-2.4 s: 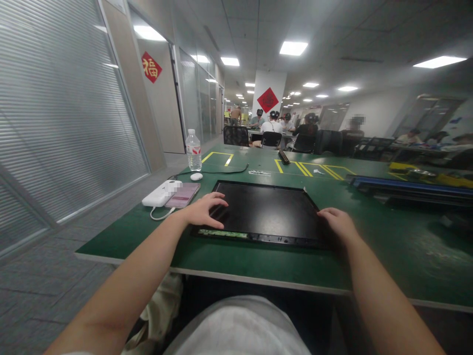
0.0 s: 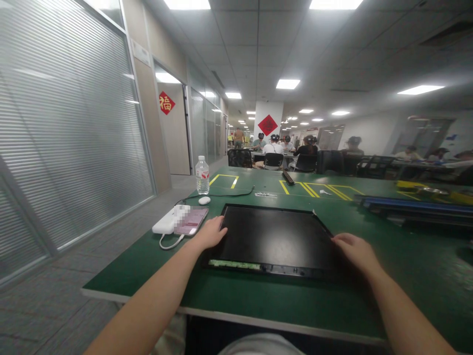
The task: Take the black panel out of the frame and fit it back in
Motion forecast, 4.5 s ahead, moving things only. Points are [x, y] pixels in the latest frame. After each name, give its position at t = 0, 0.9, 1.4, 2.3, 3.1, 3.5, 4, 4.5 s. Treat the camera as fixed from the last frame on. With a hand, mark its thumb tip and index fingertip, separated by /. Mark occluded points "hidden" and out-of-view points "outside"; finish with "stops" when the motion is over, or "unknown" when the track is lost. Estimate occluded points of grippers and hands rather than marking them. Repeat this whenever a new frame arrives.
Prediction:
left hand: [226, 230]/[228, 221] [219, 225]/[224, 214] [218, 222]/[224, 216] [223, 221]/[226, 213] [226, 219]/[224, 213] [232, 224]/[228, 222] stops
right hand: [336, 240]/[334, 243] [333, 240]/[328, 230] [335, 240]/[328, 232] [337, 242]/[329, 232] [335, 243]/[328, 233] stops

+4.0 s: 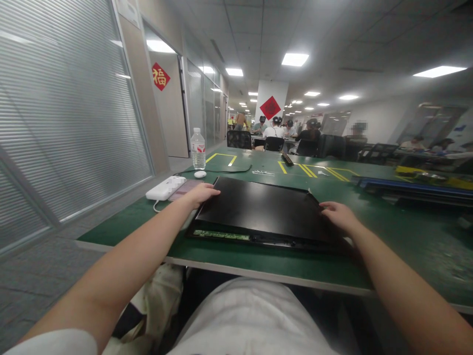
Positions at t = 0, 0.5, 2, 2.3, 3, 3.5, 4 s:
black flat display panel: [265, 207] [265, 206] [281, 197] [303, 191] [352, 202] [347, 198] [342, 195]
left hand: [226, 193]/[221, 192] [227, 193]/[222, 192] [218, 178]/[221, 181] [217, 196]/[218, 191] [221, 199]/[223, 195] [216, 199]/[224, 190] [216, 187]/[218, 180]
right hand: [324, 211]/[319, 207] [322, 212]/[318, 206] [339, 196]/[340, 193] [352, 192]/[354, 193] [381, 203]/[391, 202] unknown

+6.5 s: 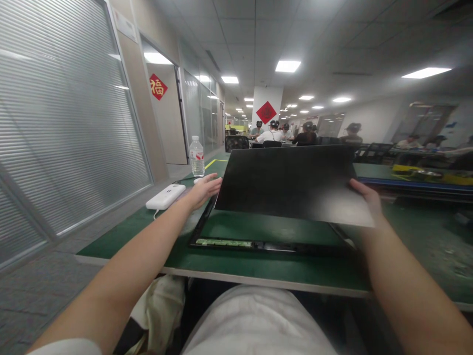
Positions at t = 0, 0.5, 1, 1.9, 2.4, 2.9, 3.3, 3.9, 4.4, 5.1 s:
black flat display panel: [290, 183] [273, 186] [271, 196] [270, 199] [270, 202] [269, 204] stops
left hand: [222, 180]/[219, 176] [220, 183]/[217, 175] [225, 192]/[222, 184] [227, 199]/[222, 189] stops
right hand: [347, 184]/[340, 182] [329, 193]/[327, 182] [320, 200]/[316, 193] [318, 202]/[313, 195] [318, 203]/[311, 205] [317, 205]/[312, 204] stops

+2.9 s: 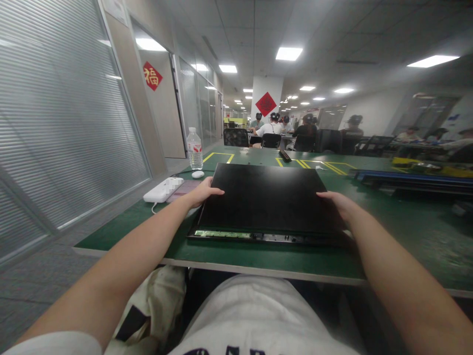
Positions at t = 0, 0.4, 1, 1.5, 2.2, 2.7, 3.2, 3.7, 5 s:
right hand: [316, 197]/[311, 197] [316, 198]/[311, 198] [316, 198]/[310, 200] [316, 199]/[310, 200] [316, 200]/[312, 199] [316, 200]/[312, 199] [316, 200]/[314, 198] [316, 200]/[313, 196] [326, 194]/[325, 189]

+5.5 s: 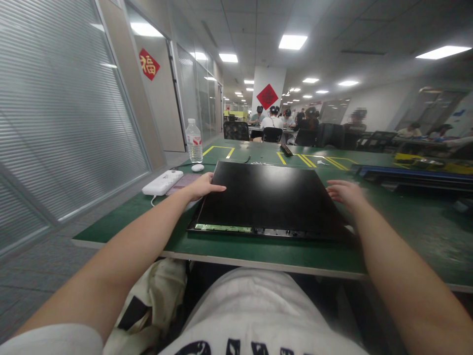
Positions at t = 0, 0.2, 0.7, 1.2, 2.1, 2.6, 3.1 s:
left hand: [228, 191]/[224, 180] [229, 190]/[223, 178] [227, 190]/[221, 176] [228, 193]/[219, 182] [227, 195]/[218, 189] [227, 195]/[220, 187] [224, 188]/[217, 180]

